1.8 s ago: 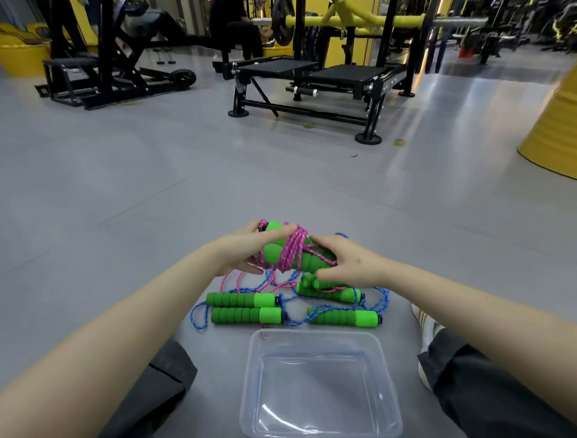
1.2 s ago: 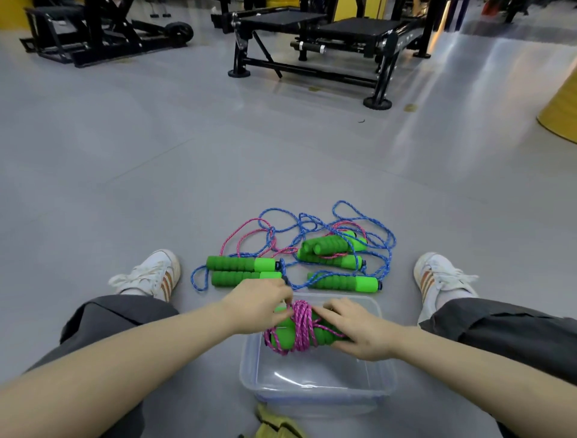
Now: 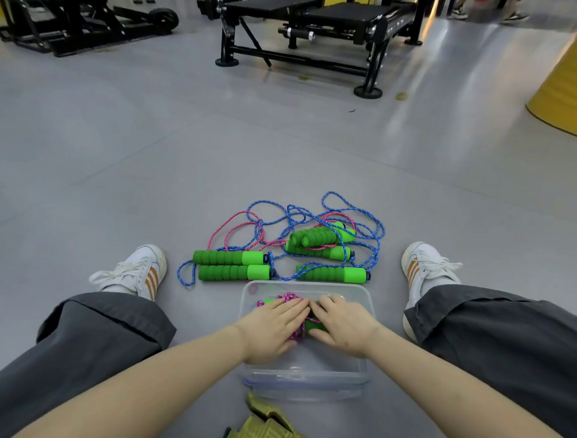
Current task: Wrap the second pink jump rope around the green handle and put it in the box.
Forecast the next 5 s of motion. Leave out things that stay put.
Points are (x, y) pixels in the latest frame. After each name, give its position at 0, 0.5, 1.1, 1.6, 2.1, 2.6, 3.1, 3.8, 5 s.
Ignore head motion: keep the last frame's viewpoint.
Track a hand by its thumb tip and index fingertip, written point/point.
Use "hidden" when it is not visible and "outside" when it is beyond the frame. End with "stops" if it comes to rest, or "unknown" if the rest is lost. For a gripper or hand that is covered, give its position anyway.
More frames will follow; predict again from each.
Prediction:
pink jump rope with green handles: (320, 237) (321, 232) (328, 242) (292, 211) (268, 188) (274, 190) (254, 174) (234, 169) (230, 159)
left hand: (300, 339)/(310, 301) (312, 234)/(296, 222) (320, 263)/(302, 246) (269, 212)/(284, 190) (242, 198)/(252, 168) (263, 213)/(257, 210) (241, 193)/(247, 215) (267, 163)/(273, 172) (255, 128)/(257, 142)
right hand: (308, 324)/(308, 296) (341, 242)/(339, 235) (343, 253)/(341, 249) (300, 237)/(315, 189) (278, 213)/(281, 182) (286, 196)/(284, 152) (277, 188)/(265, 180) (281, 180)/(270, 155) (323, 171)/(319, 177)

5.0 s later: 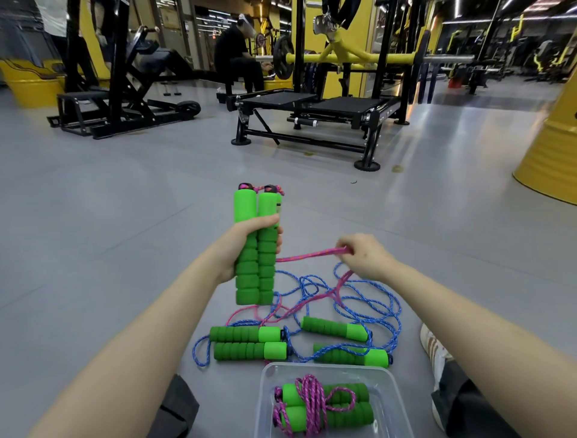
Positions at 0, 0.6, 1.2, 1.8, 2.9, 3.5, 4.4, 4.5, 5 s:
pink jump rope with green handles: (257, 244) (180, 223) (285, 226) (246, 189) (246, 241) (268, 288) (290, 253) (288, 253) (288, 260)
left hand: (282, 221)/(283, 232) (204, 200)/(194, 211) (310, 205)/(319, 213) (259, 151)/(273, 167) (283, 234)/(273, 240) (308, 287)/(303, 293) (295, 276)/(284, 255) (292, 278)/(282, 258) (295, 277)/(281, 251)
right hand: (339, 251)/(335, 256) (385, 186)/(385, 200) (315, 164)/(300, 184) (281, 303)/(271, 282) (346, 286)/(353, 244) (306, 275)/(277, 238) (312, 275)/(320, 203) (315, 273)/(312, 216) (316, 270)/(303, 238)

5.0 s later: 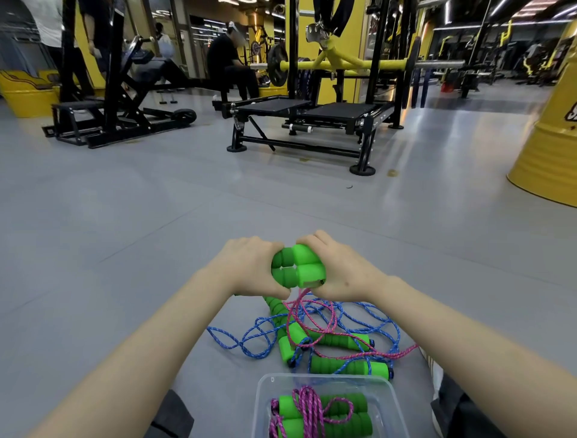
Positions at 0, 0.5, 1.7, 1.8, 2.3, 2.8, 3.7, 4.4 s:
pink jump rope with green handles: (281, 269) (289, 247) (285, 247) (277, 253) (314, 299) (280, 253) (335, 281) (267, 238)
left hand: (289, 286)/(275, 260) (280, 254)/(272, 234) (270, 258)/(262, 242) (259, 264)/(255, 248) (285, 289)/(296, 269) (257, 262)/(255, 245) (333, 301)/(323, 266) (276, 241)/(247, 265)
right hand: (310, 278)/(297, 246) (319, 260)/(320, 214) (311, 285)/(309, 285) (318, 283)/(309, 286) (326, 253)/(320, 249) (320, 274)/(309, 281) (340, 265)/(327, 269) (305, 251)/(303, 257)

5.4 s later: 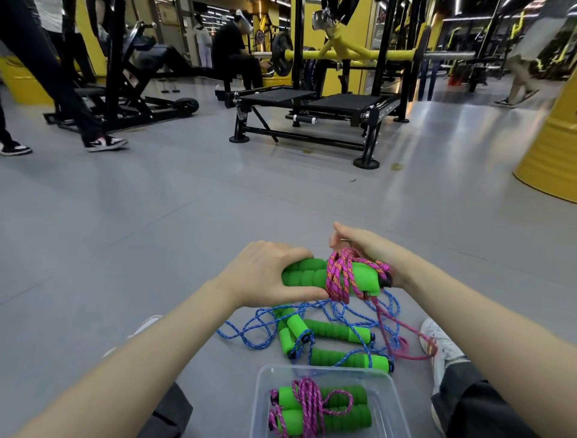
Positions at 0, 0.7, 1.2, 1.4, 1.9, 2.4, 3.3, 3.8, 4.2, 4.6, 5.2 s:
pink jump rope with green handles: (326, 275) (280, 278) (323, 308) (329, 274) (279, 258) (283, 290) (275, 240) (304, 308) (317, 298) (281, 238) (299, 234)
left hand: (327, 293)/(312, 264) (292, 293)/(251, 281) (312, 325)/(299, 285) (332, 296)/(314, 261) (292, 252)/(274, 280) (301, 282)/(278, 303) (282, 229)/(286, 274) (321, 310)/(295, 328) (324, 287)/(314, 338) (277, 215)/(298, 259) (291, 220)/(276, 200)
right hand: (329, 226)/(331, 248) (311, 292)/(318, 300) (324, 272)/(324, 266) (329, 270)/(337, 270) (321, 277)/(322, 285) (336, 241)/(353, 241) (353, 270)/(354, 277) (292, 266)/(279, 246) (326, 262)/(325, 271) (305, 235)/(306, 245) (312, 218)/(313, 232)

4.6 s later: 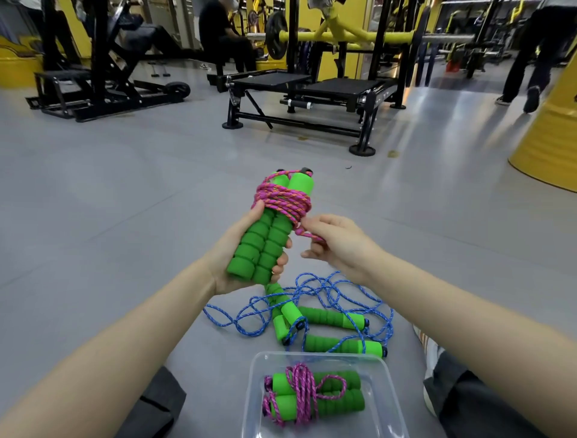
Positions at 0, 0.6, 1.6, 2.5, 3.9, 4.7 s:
pink jump rope with green handles: (273, 223) (292, 219) (289, 238) (277, 240) (297, 257) (287, 245)
left hand: (268, 200)/(291, 244) (284, 204)/(268, 185) (289, 197)/(297, 207) (278, 198)/(290, 213) (288, 212)/(320, 235) (278, 201)/(302, 218)
right hand: (298, 220)/(299, 230) (305, 202)/(306, 217) (303, 201)/(290, 197) (323, 174)/(323, 197) (297, 216)/(307, 199) (298, 232)/(292, 220)

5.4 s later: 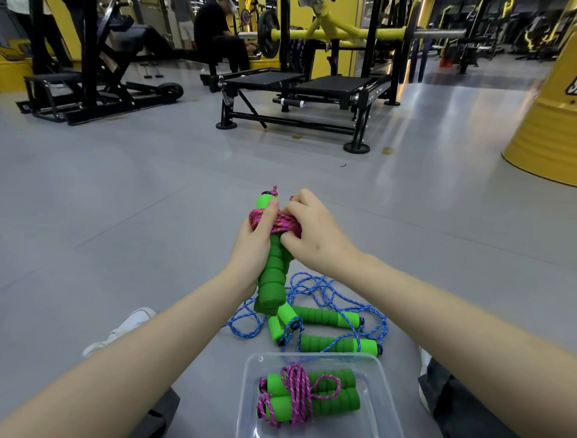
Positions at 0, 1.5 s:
left hand: (277, 198)/(291, 216) (267, 189)/(293, 208)
right hand: (288, 227)/(286, 226) (286, 225)/(277, 201)

